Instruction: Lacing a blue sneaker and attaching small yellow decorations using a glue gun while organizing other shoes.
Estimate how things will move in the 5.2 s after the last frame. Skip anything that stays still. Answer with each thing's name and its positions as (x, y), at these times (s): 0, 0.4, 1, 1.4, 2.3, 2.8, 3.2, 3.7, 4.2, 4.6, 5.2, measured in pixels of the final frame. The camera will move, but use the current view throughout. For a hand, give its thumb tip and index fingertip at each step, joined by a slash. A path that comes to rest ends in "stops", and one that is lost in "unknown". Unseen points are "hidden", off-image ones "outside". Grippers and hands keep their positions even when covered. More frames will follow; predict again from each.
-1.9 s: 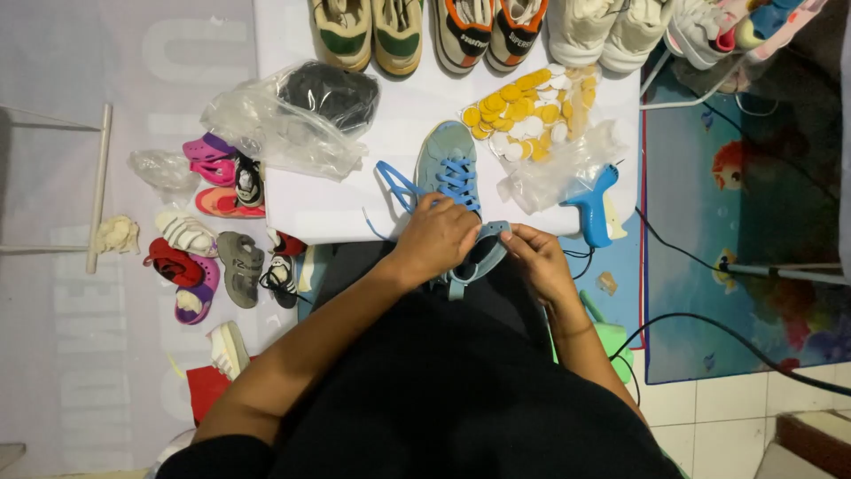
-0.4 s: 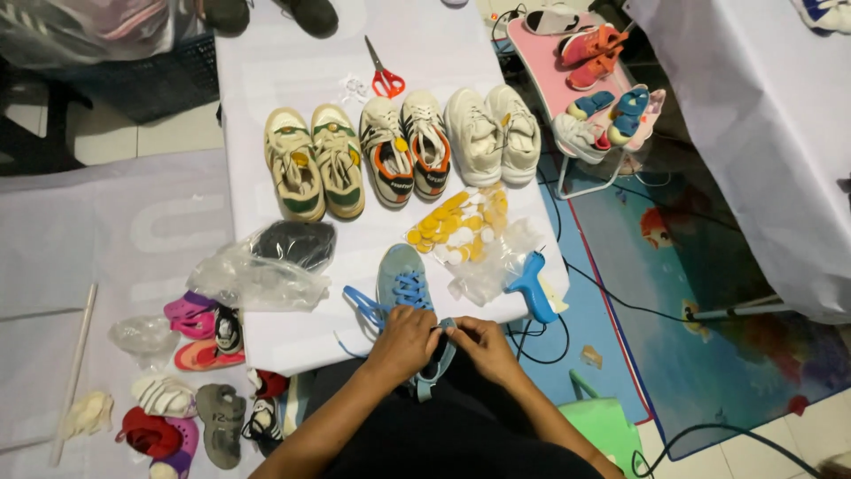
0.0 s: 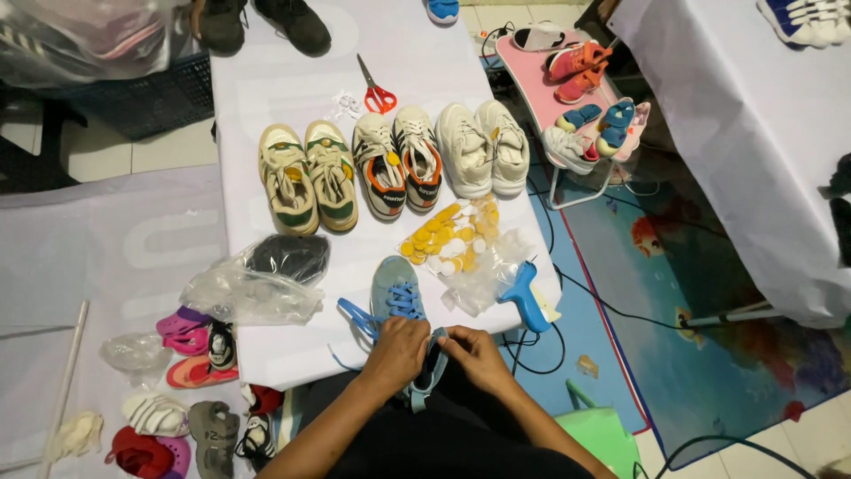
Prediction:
left hand: (430, 334)/(425, 339) (429, 336)/(430, 333) (433, 337)/(440, 326) (427, 337)/(440, 327) (416, 332)/(433, 328) (419, 329)/(435, 321) (418, 333)/(439, 322) (424, 336)/(435, 325) stops
right hand: (440, 342)/(433, 340) (449, 340)/(440, 335) (466, 326)/(459, 328) (507, 309)/(495, 309) (512, 300)/(499, 302) (447, 329)/(442, 330) (445, 328)/(441, 331) (493, 298)/(488, 298) (445, 329)/(440, 328) (483, 304)/(477, 303) (452, 323)/(444, 322)

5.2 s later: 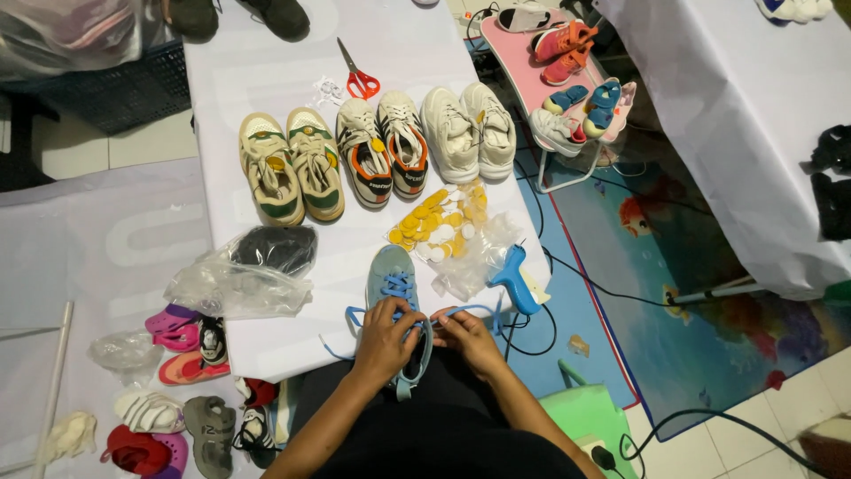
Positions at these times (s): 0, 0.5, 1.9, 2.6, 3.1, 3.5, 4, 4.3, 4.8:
left hand: (417, 329)/(421, 321) (408, 318)/(415, 314) (399, 341)/(384, 309) (407, 343)/(392, 311) (387, 332)/(383, 319) (384, 338)/(380, 334) (383, 336)/(380, 338) (381, 336)/(379, 339) (359, 331)/(367, 336)
right hand: (444, 317)/(436, 317) (439, 318)/(431, 316) (451, 306)/(437, 309) (462, 298)/(452, 311) (464, 298)/(455, 312) (461, 302)/(452, 316) (445, 310)/(436, 323) (447, 311)/(438, 325) (452, 303)/(442, 318)

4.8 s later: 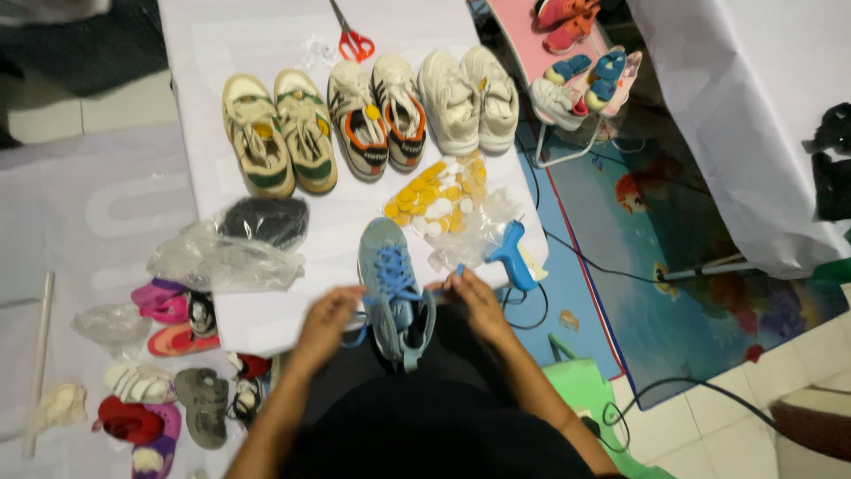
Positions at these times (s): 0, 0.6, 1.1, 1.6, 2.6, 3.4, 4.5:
blue high-top sneaker: (395, 293) (395, 293) (383, 287) (366, 310) (389, 306) (374, 321) (386, 324)
blue shoelace: (392, 273) (390, 281) (381, 272) (369, 288) (362, 285) (375, 302) (392, 293)
left hand: (353, 301)/(361, 306) (306, 272)/(274, 236) (366, 308)/(370, 305) (357, 297)/(359, 305) (398, 332)/(405, 322) (378, 311)/(380, 330) (392, 302)/(397, 295)
right hand: (452, 277)/(440, 291) (487, 237)/(478, 220) (439, 296)/(427, 290) (379, 303)/(386, 321) (365, 314)/(363, 315) (398, 326)/(396, 324) (421, 304)/(438, 303)

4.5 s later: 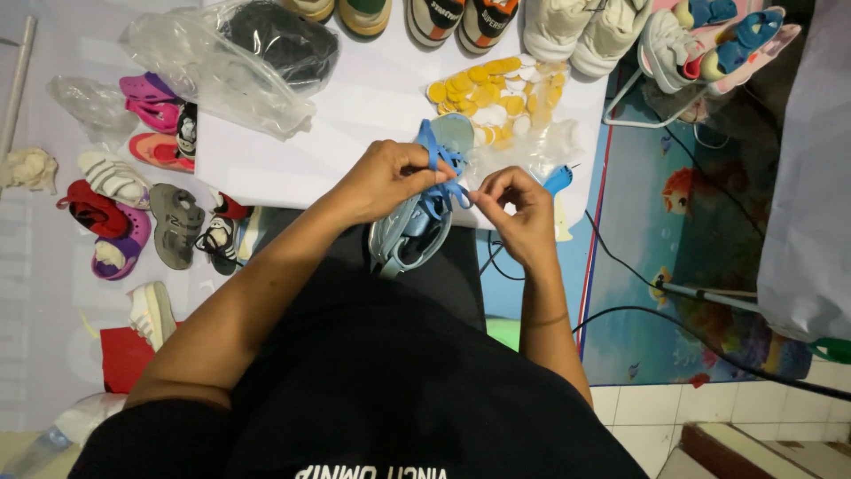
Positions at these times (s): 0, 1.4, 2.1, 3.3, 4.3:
left hand: (441, 180)/(448, 174) (442, 200)/(452, 191) (435, 186)/(442, 176) (434, 178)/(443, 174) (384, 177)/(394, 178)
right hand: (468, 195)/(488, 201) (460, 194)/(444, 187) (437, 210)/(444, 206) (469, 212)/(478, 198) (530, 232)/(535, 227)

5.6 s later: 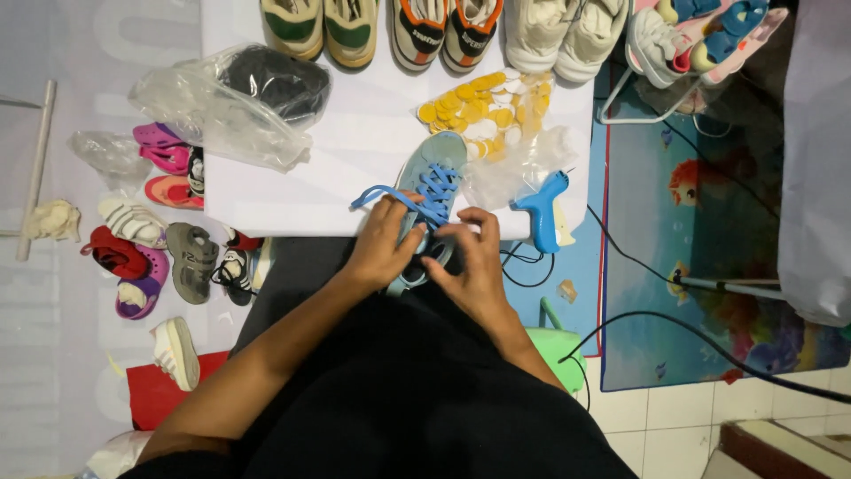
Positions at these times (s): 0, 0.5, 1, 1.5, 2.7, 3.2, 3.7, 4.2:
blue high-top sneaker: (424, 209) (424, 196) (430, 204) (412, 198) (402, 186) (401, 188) (350, 203) (350, 203)
blue shoelace: (431, 197) (414, 194) (325, 176) stops
left hand: (421, 230)/(423, 200) (412, 213)/(420, 188) (432, 220)/(426, 182) (409, 196)/(408, 176) (412, 180)/(401, 158) (415, 173)/(402, 157) (347, 215)/(339, 200) (276, 264)/(284, 263)
right hand: (422, 261)/(438, 232) (413, 255)/(407, 228) (473, 188)/(469, 195) (420, 228)/(463, 178) (438, 218)/(437, 185) (440, 210)/(444, 186) (431, 218)/(455, 176) (277, 270)/(251, 256)

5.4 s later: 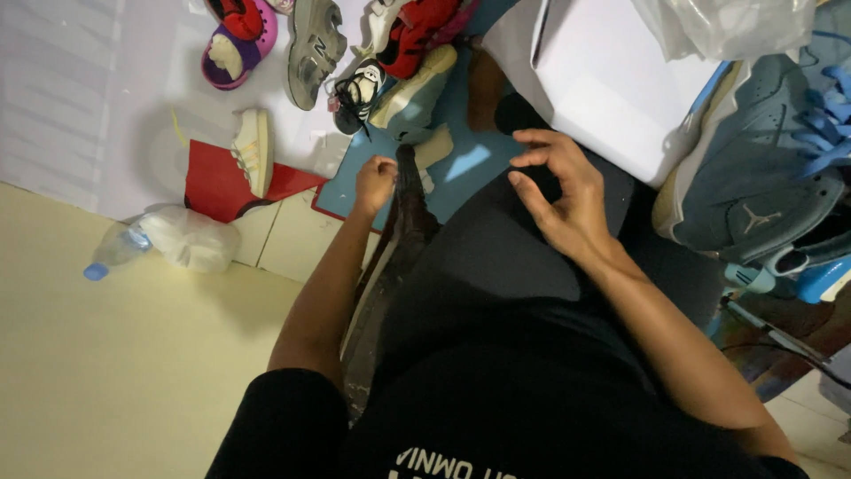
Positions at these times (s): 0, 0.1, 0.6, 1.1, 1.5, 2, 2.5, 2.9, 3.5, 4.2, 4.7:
blue high-top sneaker: (765, 160) (765, 160) (765, 160) (765, 160) (765, 160) (765, 160) (765, 160) (765, 160) (765, 160) (832, 115) (755, 100)
left hand: (391, 169)/(395, 165) (388, 165)/(391, 162) (413, 107)/(412, 101) (439, 22)/outside (436, 25)/(428, 27) (423, 82)/(425, 55) (474, 336)/(496, 288) (639, 415)/(676, 369) (774, 357)/(767, 272) (696, 274)/(775, 200) (655, 236)/(709, 149)
right hand: (513, 171)/(513, 160) (525, 156)/(525, 148) (515, 172)/(572, 103) (500, 192)/(544, 129) (496, 185)/(533, 126) (493, 185)/(530, 118) (572, 359)/(658, 266) (691, 408)/(753, 347) (723, 389)/(804, 330) outside (784, 247)/outside

